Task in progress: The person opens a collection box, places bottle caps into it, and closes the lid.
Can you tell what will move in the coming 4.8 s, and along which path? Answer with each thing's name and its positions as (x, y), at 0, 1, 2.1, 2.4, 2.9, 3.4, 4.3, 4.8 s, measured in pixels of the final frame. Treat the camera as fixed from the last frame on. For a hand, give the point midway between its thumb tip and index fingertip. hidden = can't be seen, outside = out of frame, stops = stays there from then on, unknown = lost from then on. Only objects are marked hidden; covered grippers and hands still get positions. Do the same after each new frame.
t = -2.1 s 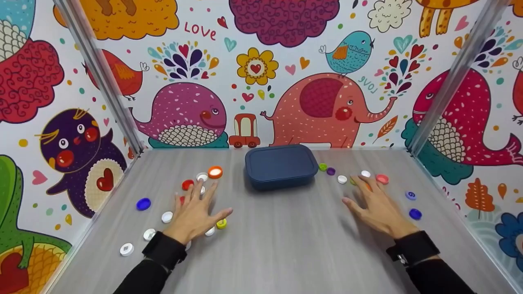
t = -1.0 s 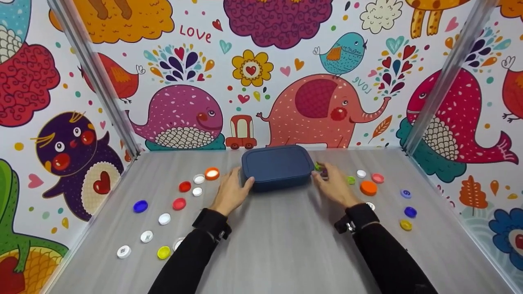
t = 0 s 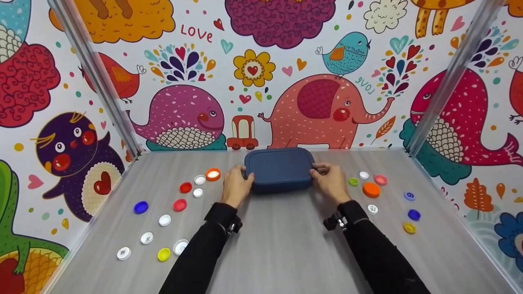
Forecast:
dark blue plastic box: (279, 179) (282, 191) (283, 212) (285, 219) (286, 229) (287, 232) stops
dark blue box lid: (279, 166) (281, 180) (283, 201) (285, 208) (286, 219) (287, 224) stops
left hand: (249, 174) (248, 188) (245, 211) (246, 219) (246, 230) (246, 234) (255, 232) (255, 233)
right hand: (311, 172) (316, 185) (321, 210) (323, 218) (326, 231) (328, 235) (310, 230) (266, 254)

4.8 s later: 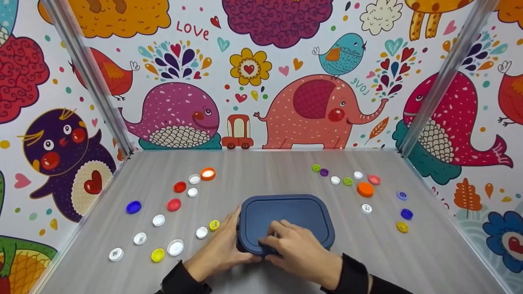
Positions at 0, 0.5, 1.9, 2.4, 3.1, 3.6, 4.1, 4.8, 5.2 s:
dark blue box lid: (287, 223) (287, 221) (286, 205) (269, 173) (277, 164) (275, 179) (268, 182) stops
right hand: (263, 254) (263, 253) (260, 219) (279, 180) (300, 156) (303, 187) (302, 187) (304, 170) (322, 170)

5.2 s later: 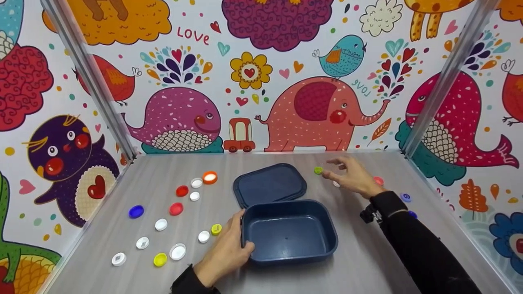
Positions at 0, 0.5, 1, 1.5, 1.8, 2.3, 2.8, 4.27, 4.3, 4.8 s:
green bottle cap: (350, 183) (350, 183) (348, 182) (338, 180) (327, 184) (310, 210) (307, 230) (307, 241) stops
right hand: (324, 172) (341, 185) (342, 187) (332, 185) (322, 191) (305, 217) (303, 238) (313, 209) (314, 208) (339, 193)

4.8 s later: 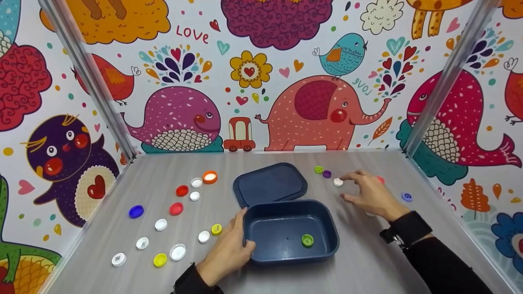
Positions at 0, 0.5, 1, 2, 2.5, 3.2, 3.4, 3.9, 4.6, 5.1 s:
large orange bottle cap: (369, 190) (369, 190) (367, 190) (354, 180) (329, 186) (293, 210) (284, 220) (282, 235) stops
right hand: (340, 192) (360, 191) (362, 195) (347, 185) (323, 191) (289, 218) (281, 228) (277, 237) (278, 231) (287, 204)

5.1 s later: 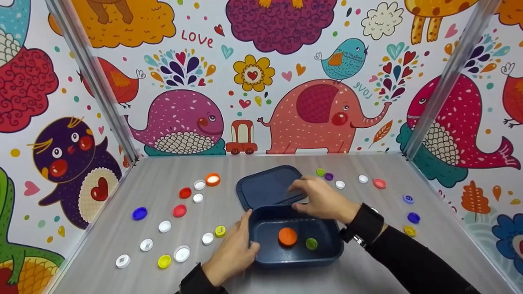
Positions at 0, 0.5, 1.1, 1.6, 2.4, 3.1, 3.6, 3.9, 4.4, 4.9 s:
pink bottle cap: (379, 184) (379, 184) hidden hidden (374, 185) (355, 179) (329, 181) (312, 189) (283, 216) (267, 234)
right hand: (291, 205) (312, 187) (356, 182) (367, 186) (369, 192) (349, 184) (323, 187) (308, 196) (278, 223) (265, 239)

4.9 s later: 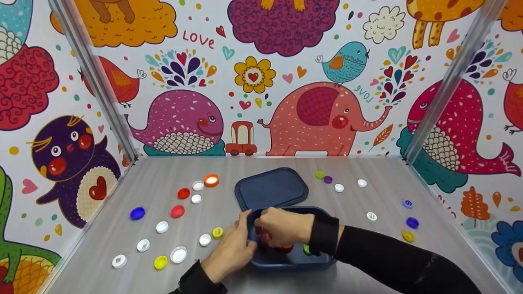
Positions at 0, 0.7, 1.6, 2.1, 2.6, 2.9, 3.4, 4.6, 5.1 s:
white bottle cap: (361, 183) (361, 183) (361, 183) hidden hidden hidden (354, 181) (350, 183) (332, 187)
right hand: (263, 241) (260, 238) (292, 199) (316, 180) (338, 177) (348, 181) (351, 189) (343, 187) (326, 191)

